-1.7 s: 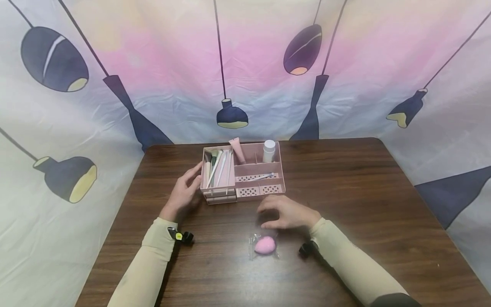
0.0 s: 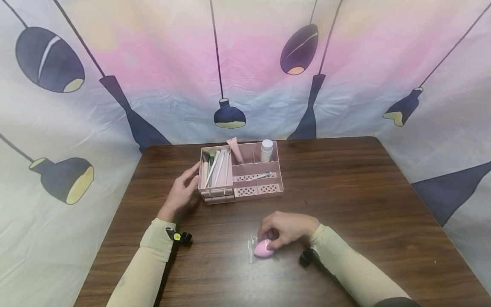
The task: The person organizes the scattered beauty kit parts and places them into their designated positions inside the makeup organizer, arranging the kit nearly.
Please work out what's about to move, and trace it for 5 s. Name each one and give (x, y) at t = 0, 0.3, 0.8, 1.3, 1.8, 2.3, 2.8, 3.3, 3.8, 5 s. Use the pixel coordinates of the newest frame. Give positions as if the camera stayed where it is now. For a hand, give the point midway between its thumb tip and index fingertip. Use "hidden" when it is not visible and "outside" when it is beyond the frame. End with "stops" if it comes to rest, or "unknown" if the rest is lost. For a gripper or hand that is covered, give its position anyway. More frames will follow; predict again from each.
pink makeup sponge in clear wrapper: (264, 248) (264, 250) (265, 254) (265, 248) (264, 236) (264, 223) (261, 209) (259, 198) (256, 190) (248, 187)
right hand: (258, 248) (257, 250) (258, 254) (258, 248) (258, 237) (257, 223) (256, 208) (254, 195) (252, 187) (240, 187)

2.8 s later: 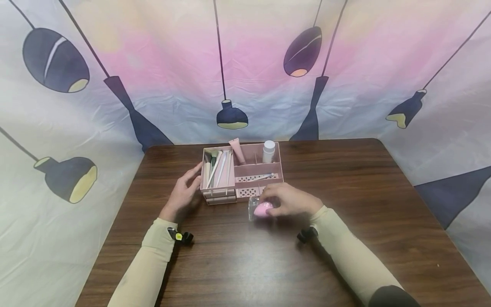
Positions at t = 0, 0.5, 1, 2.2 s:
pink makeup sponge in clear wrapper: (263, 210) (261, 199) (258, 191) (250, 188)
right hand: (258, 208) (256, 196) (254, 188) (242, 188)

